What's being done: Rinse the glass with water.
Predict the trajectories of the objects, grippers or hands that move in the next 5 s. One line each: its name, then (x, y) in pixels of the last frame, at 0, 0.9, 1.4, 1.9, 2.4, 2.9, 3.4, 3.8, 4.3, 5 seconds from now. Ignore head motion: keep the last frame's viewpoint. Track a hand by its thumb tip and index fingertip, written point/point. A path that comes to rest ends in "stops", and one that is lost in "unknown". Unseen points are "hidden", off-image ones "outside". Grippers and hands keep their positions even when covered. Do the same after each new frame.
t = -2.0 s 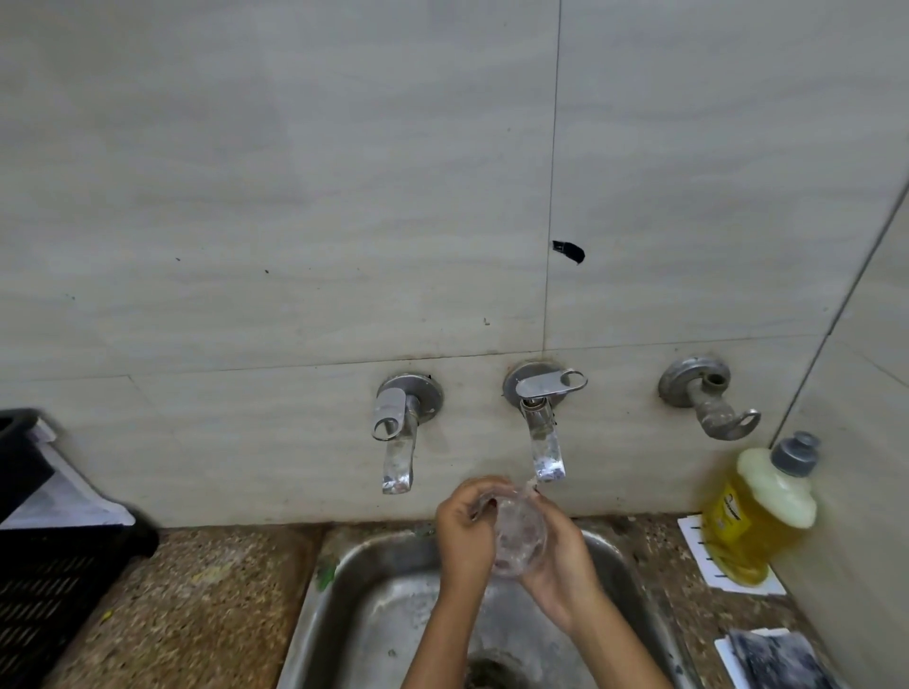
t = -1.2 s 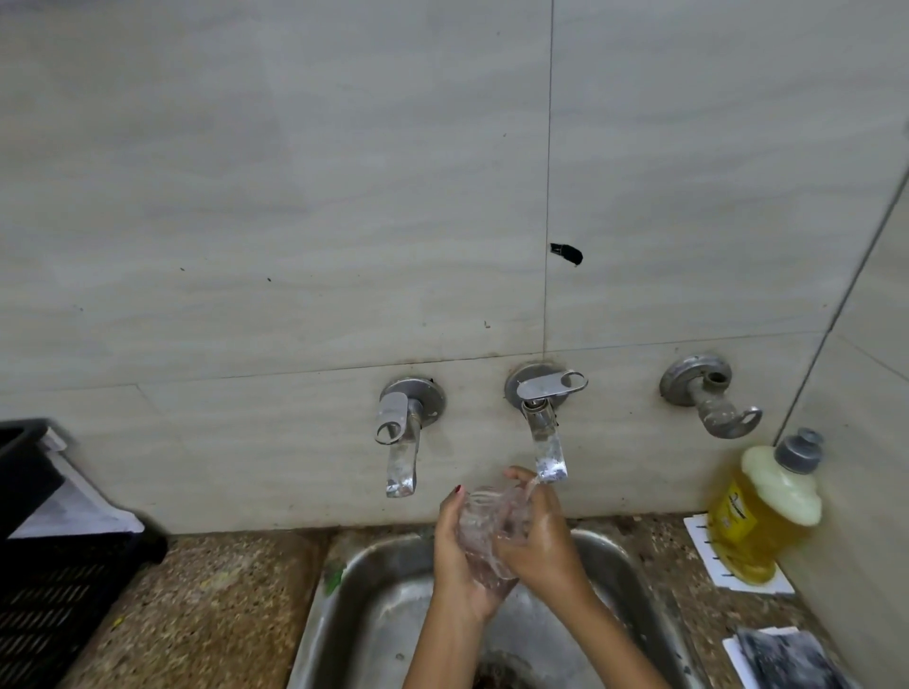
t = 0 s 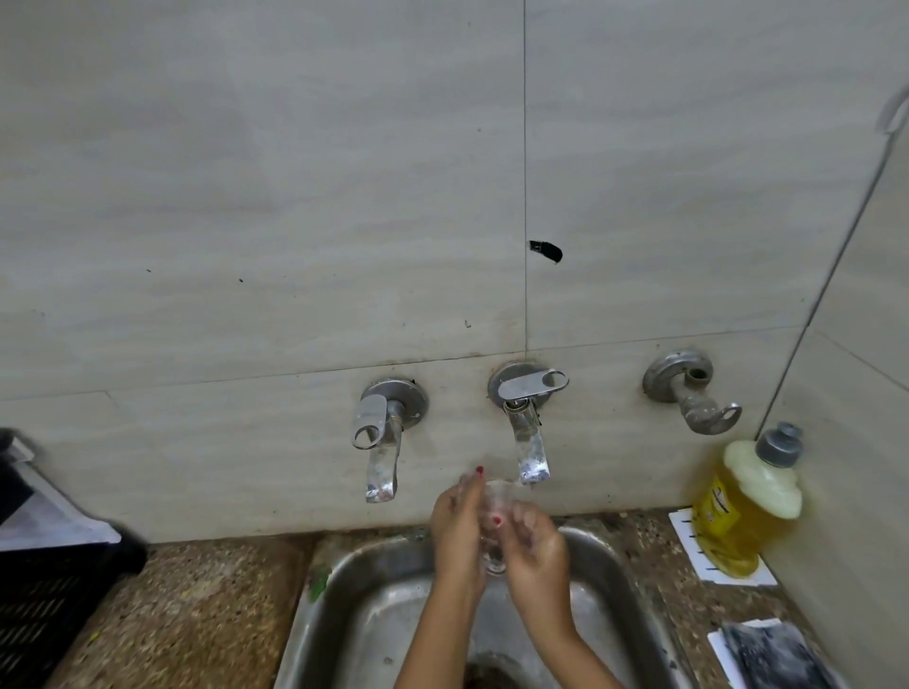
clear glass cup with handle: (496, 523) (482, 514) (527, 520) (488, 528) (491, 524) (492, 512) (504, 540) (498, 526) (505, 540) (503, 530)
left hand: (484, 478)/(489, 489) (486, 484)/(449, 484) (554, 536)/(537, 492) (480, 525)/(509, 520) (489, 490)/(521, 516) (497, 486)/(512, 510) (505, 502)/(523, 516) (496, 512)/(472, 479) (478, 493)/(527, 519) (517, 527)/(539, 527)
right hand: (494, 506)/(487, 505) (510, 526)/(482, 528) (563, 535)/(526, 536) (491, 526)/(486, 508) (473, 548)/(474, 514) (466, 538)/(465, 514) (518, 504)/(490, 519) (512, 499)/(477, 514) (519, 491)/(517, 493) (520, 517)/(507, 510)

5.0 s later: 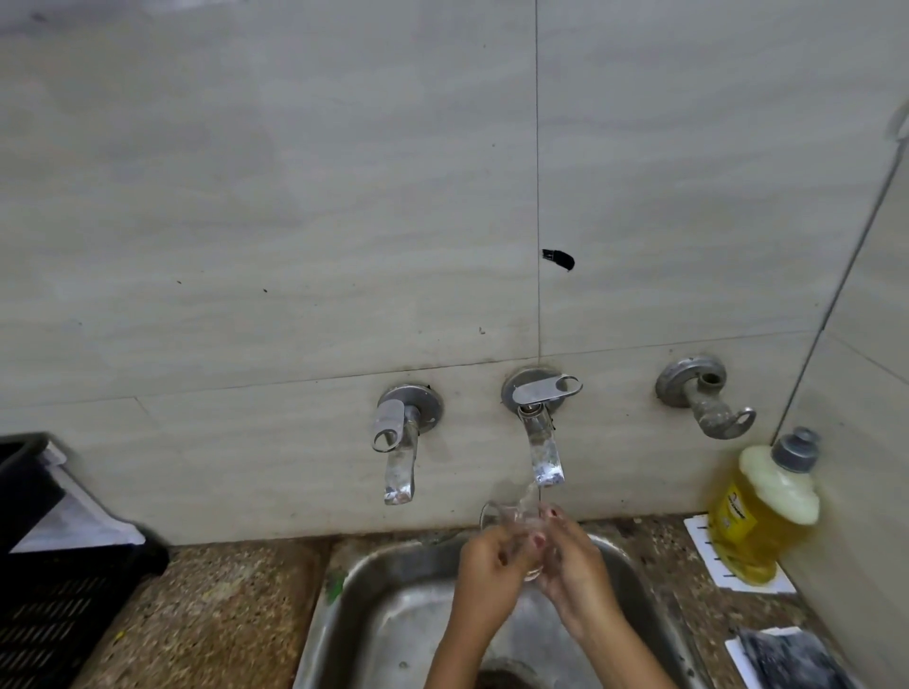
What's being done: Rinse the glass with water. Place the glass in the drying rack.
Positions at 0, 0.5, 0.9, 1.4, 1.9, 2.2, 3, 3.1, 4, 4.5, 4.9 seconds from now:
clear glass cup with handle: (517, 534) (518, 520) (509, 549) (533, 528) (523, 559) (512, 536) (475, 599) (471, 610) outside outside outside
chrome tap lever handle: (547, 389) (547, 389) (547, 389) (547, 389) (547, 389) (547, 389) (527, 402) (522, 398) (528, 411) stops
left hand: (531, 531)/(554, 531) (523, 518)/(539, 533) (494, 506)/(521, 526) (547, 562)/(560, 559) (506, 526)/(530, 531) (474, 521)/(500, 531) (450, 580)/(477, 585) (442, 590)/(473, 594) outside outside outside
right hand: (534, 521)/(521, 514) (536, 510)/(508, 521) (520, 536)/(516, 514) (550, 516)/(528, 521) (532, 536)/(529, 510) (498, 541)/(513, 478) (521, 391)/(519, 377) (532, 396)/(531, 374) outside/(470, 646) outside outside/(157, 658)

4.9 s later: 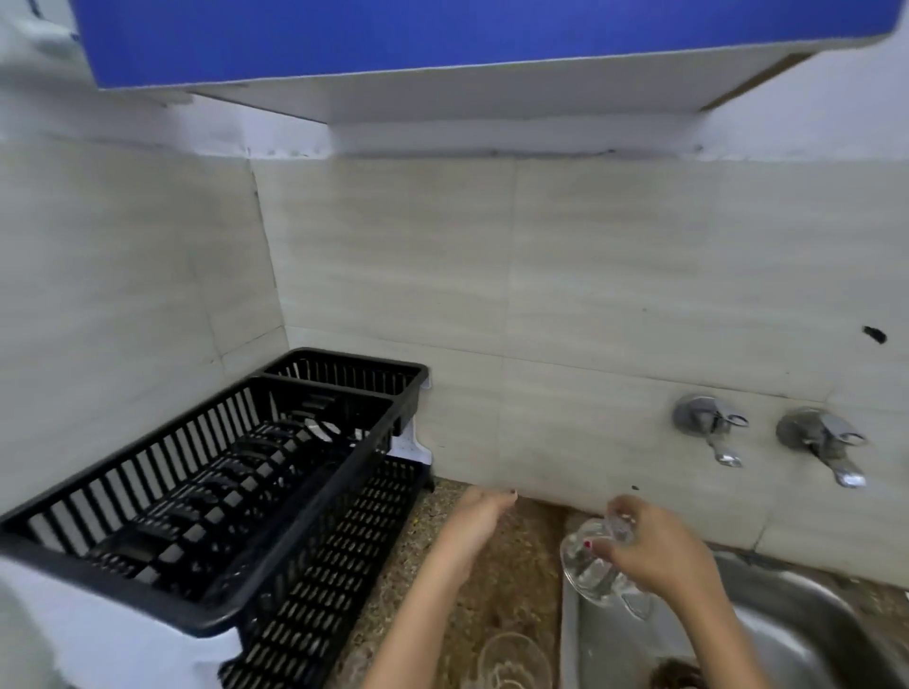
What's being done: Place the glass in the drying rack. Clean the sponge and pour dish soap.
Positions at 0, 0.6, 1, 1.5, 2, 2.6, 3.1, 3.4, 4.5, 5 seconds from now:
clear glass cup with handle: (599, 561) (364, 391) (226, 395) (250, 428) (252, 425) (267, 417) (267, 417) hidden hidden hidden
left hand: (515, 487)/(510, 485) (263, 384)/(261, 397) (176, 402)/(169, 407) (178, 404)/(179, 403) (184, 409)/(186, 409) (228, 380)/(229, 365) (536, 430)/(535, 388) (806, 528)/(811, 477) (821, 622)/(831, 593) (839, 575)/(858, 545)
right hand: (586, 538)/(600, 504) (370, 354)/(382, 367) (227, 372)/(239, 374) (231, 401)/(254, 402) (244, 414)/(255, 407) (283, 361)/(289, 347) (606, 442)/(615, 406) (895, 559)/outside outside outside

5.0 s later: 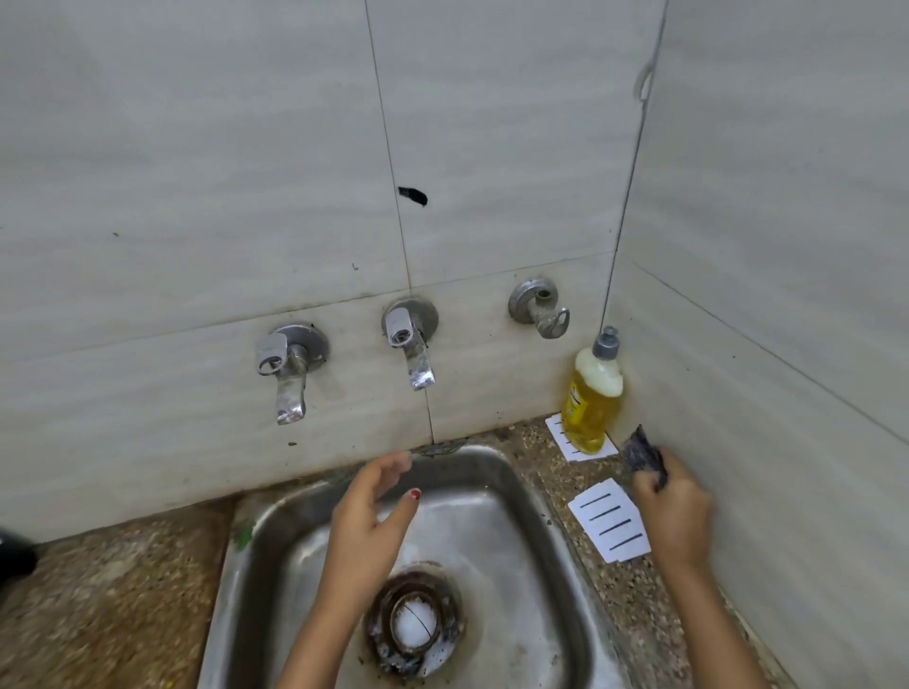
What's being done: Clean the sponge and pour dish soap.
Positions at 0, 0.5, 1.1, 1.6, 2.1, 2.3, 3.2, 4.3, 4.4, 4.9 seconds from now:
black scrub sponge: (643, 456) (474, 460) (430, 438) (413, 455) (422, 460) (423, 471) (405, 466) (399, 443) (394, 456) (409, 479)
chrome tap lever handle: (399, 327) (406, 327) (423, 311) stops
left hand: (414, 493)/(415, 460) (388, 342)/(409, 303) (428, 305)/(396, 308) (434, 298)/(402, 301) (432, 303)/(409, 306) (409, 327)/(396, 309) (343, 448)/(348, 439) (337, 453)/(340, 445) (333, 456)/(337, 446) (334, 461)/(338, 452)
right hand: (656, 475)/(648, 463) (495, 451)/(482, 449) (435, 453)/(433, 438) (420, 470)/(416, 462) (426, 463)/(429, 464) (426, 461)/(424, 466) (407, 468)/(404, 467) (396, 448)/(402, 430) (391, 458)/(395, 445) (408, 470)/(412, 474)

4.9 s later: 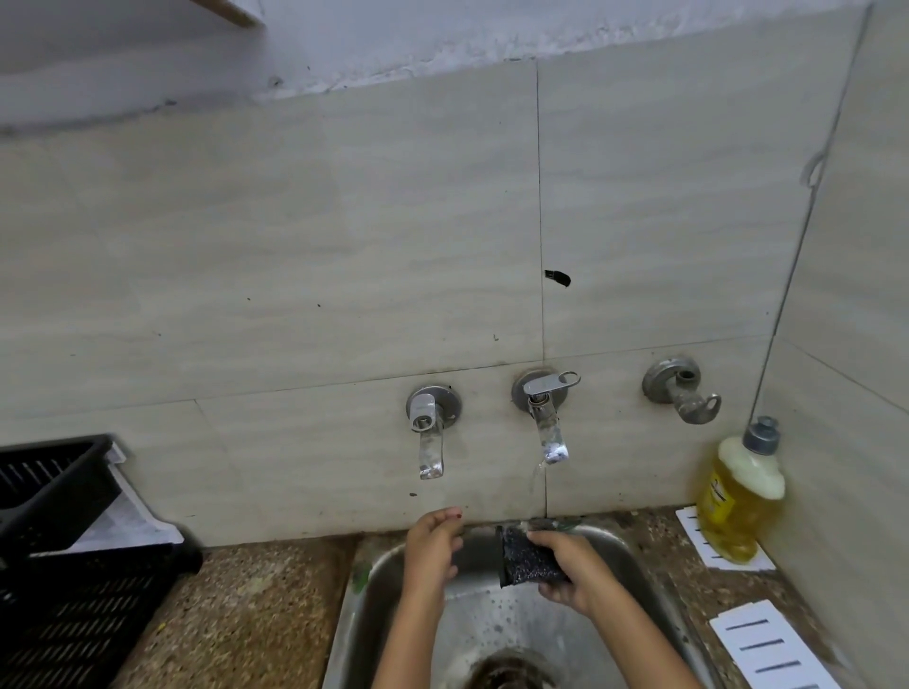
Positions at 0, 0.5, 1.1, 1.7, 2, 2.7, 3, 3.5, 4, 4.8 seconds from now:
black scrub sponge: (531, 554) (532, 550) (504, 515) (541, 517) (549, 527) (516, 516) (509, 499) (526, 502) (532, 557) (552, 540)
left hand: (458, 520)/(462, 512) (464, 526)/(467, 520) (442, 526)/(446, 517) (459, 525)/(461, 519) (462, 524)/(464, 518) (450, 531)/(454, 526) (436, 536)/(438, 527) (456, 531)/(459, 524) (450, 536)/(456, 529) (471, 542)/(476, 536)
right hand: (526, 543)/(530, 548) (526, 534)/(530, 511) (501, 542)/(503, 505) (524, 523)/(533, 497) (521, 513)/(530, 518) (522, 502)/(507, 512) (506, 488)/(508, 487) (535, 502)/(529, 486) (521, 523)/(528, 526) (551, 528)/(552, 510)

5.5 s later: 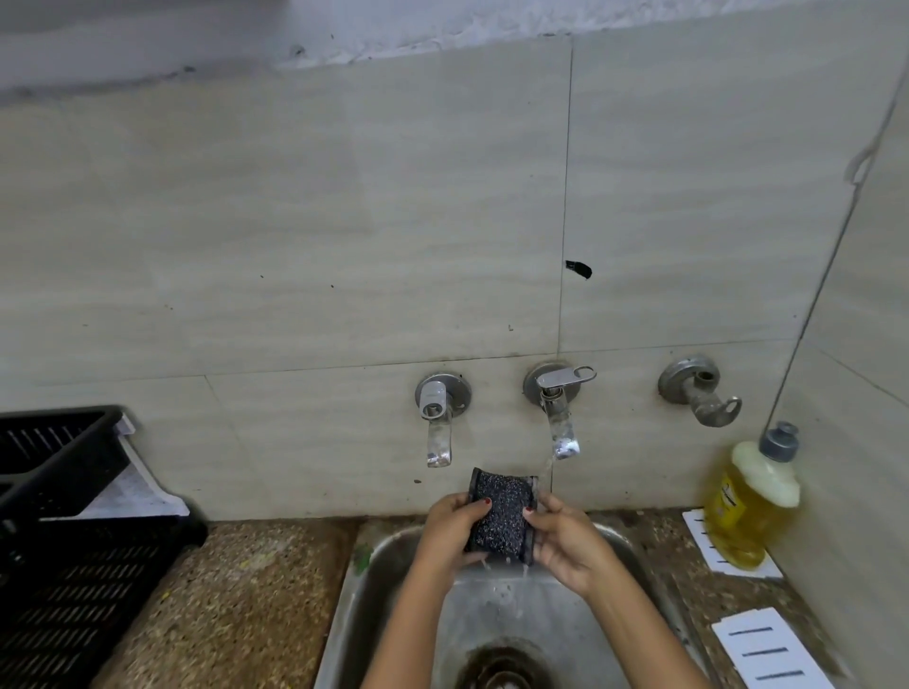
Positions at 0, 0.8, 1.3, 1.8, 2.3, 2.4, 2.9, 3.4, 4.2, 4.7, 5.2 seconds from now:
black scrub sponge: (501, 516) (503, 534) (479, 559) (481, 602) (502, 585) (500, 588) (518, 609) (529, 681) (539, 688) outside (545, 655)
yellow dish soap bottle: (751, 499) (751, 499) (751, 499) (751, 499) (754, 488) (753, 486) (727, 544) (667, 599) (658, 562) (682, 548) (689, 577)
left hand: (489, 506)/(488, 505) (502, 528)/(502, 516) (472, 565)/(482, 538) (476, 606)/(479, 584) (497, 580)/(499, 582) (494, 582)/(496, 584) (512, 603)/(516, 602) (510, 665)/(515, 659) (519, 669)/(526, 667) (532, 670)/(540, 670) (533, 637)/(543, 636)
right hand: (519, 520)/(510, 492) (563, 392)/(545, 394) (548, 406)/(537, 389) (698, 583)/(709, 542) (711, 510)/(769, 505) (711, 504)/(773, 502) (746, 584)/(751, 525) (674, 585)/(627, 549) (679, 530)/(609, 516) (695, 509)/(629, 502) (720, 590)/(664, 523)

